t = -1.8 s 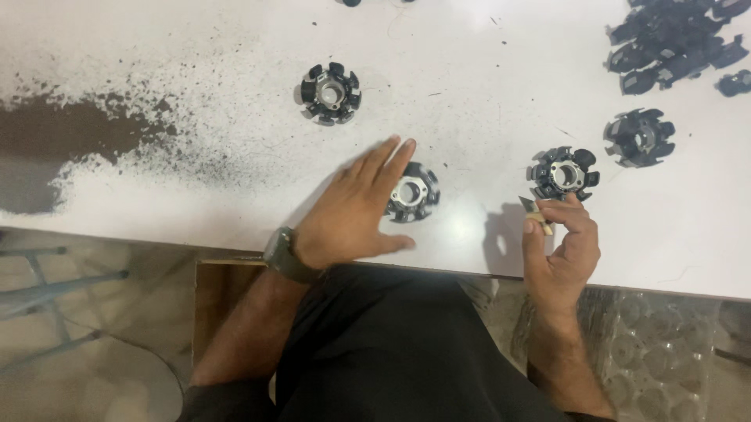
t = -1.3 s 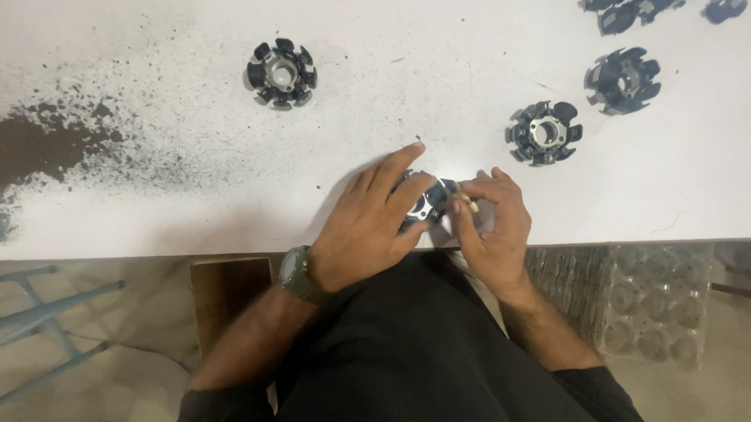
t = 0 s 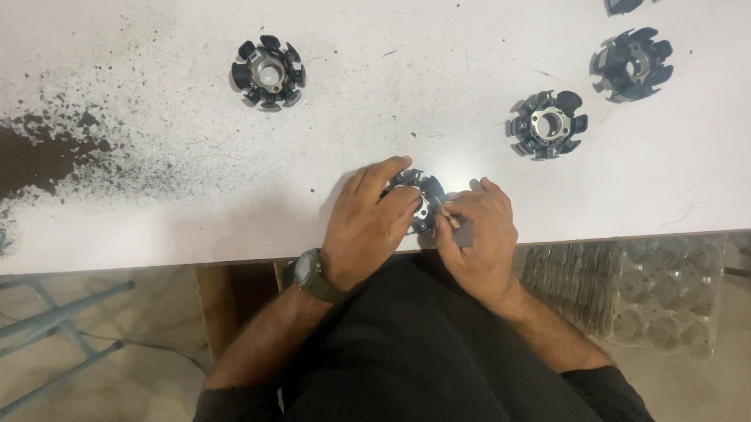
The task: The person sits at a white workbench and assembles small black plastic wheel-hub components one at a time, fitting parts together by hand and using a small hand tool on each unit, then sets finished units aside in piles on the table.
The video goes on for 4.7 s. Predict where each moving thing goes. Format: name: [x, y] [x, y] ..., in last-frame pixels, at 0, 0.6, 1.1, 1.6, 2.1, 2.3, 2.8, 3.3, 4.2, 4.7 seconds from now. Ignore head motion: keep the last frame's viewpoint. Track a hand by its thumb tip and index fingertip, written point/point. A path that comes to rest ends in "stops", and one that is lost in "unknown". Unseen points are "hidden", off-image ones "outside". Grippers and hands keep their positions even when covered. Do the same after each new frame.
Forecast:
small blade tool with taped handle: [447, 216] [444, 214] [446, 218] [464, 203] [449, 195] [450, 195] [453, 196] [445, 214] stops
left hand: [414, 204]/[414, 191] [421, 201]/[419, 192] [417, 200]/[415, 188] [397, 191]/[383, 177] [413, 195]/[403, 180] [410, 194]/[410, 181] [402, 205]/[403, 194] [407, 199]/[407, 189] [411, 212]/[406, 205] [410, 214]/[409, 203]
right hand: [441, 215]/[449, 206] [439, 213]/[443, 204] [439, 217]/[444, 205] [455, 201]/[466, 193] [440, 195]/[447, 188] [440, 197]/[447, 187] [442, 192]/[448, 183] [437, 212]/[443, 205] [434, 217]/[436, 208] [435, 219]/[435, 212]

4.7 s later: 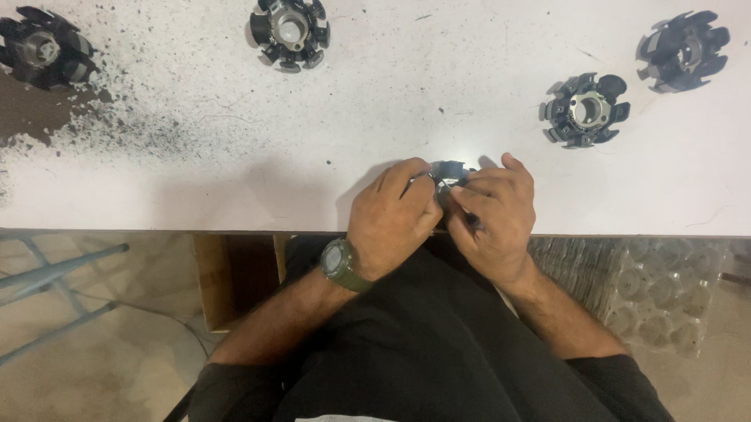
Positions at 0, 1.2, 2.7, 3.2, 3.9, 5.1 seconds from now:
black wheel hub with metal centre: [444, 193] [563, 132] stops
black wheel hub with metal centre: [289, 30] [349, 98] [396, 174] [395, 171] [400, 172] [405, 174]
small blade tool with taped handle: [458, 197] [576, 129] [424, 183] [428, 187] stops
left hand: [427, 195]/[428, 183] [386, 143]/[368, 40] [401, 179]/[394, 170] stops
right hand: [452, 202]/[455, 194] [563, 129]/[578, 121] [420, 187]/[424, 171] [421, 186]/[427, 172] [421, 185]/[427, 175] [428, 189]/[433, 178]

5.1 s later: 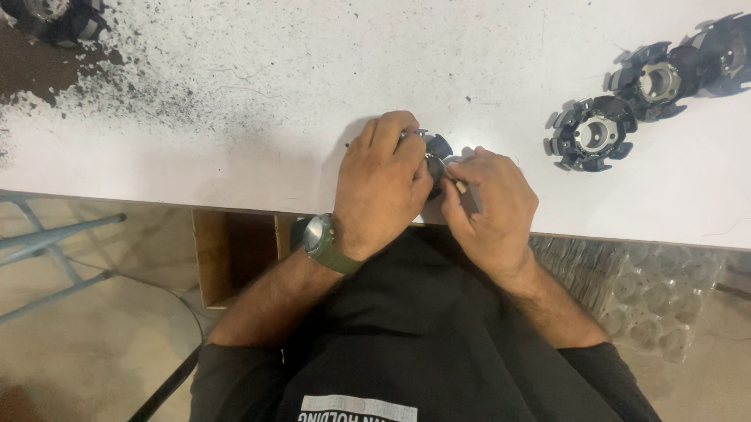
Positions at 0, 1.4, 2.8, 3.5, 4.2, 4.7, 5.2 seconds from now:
black wheel hub with metal centre: [424, 163] [420, 165] [431, 171] [536, 121] [567, 119] stops
black wheel hub with metal centre: [56, 12] [56, 12] [56, 12] [155, 0] [366, 99] [366, 99] [407, 132]
black wheel hub with metal centre: hidden outside outside outside outside [195, 30] [213, 45]
small blade tool with taped handle: [454, 179] [460, 170] [457, 173] [566, 108] [590, 107] [608, 106] [618, 120]
left hand: [418, 164]/[416, 152] [404, 150]/[403, 142] [417, 178]/[414, 160] [229, 29]/outside outside [262, 37]/outside [422, 171]/[408, 78]
right hand: [448, 180]/[455, 169] [448, 165]/[456, 156] [446, 170]/[448, 160] [555, 102]/[564, 80] unknown

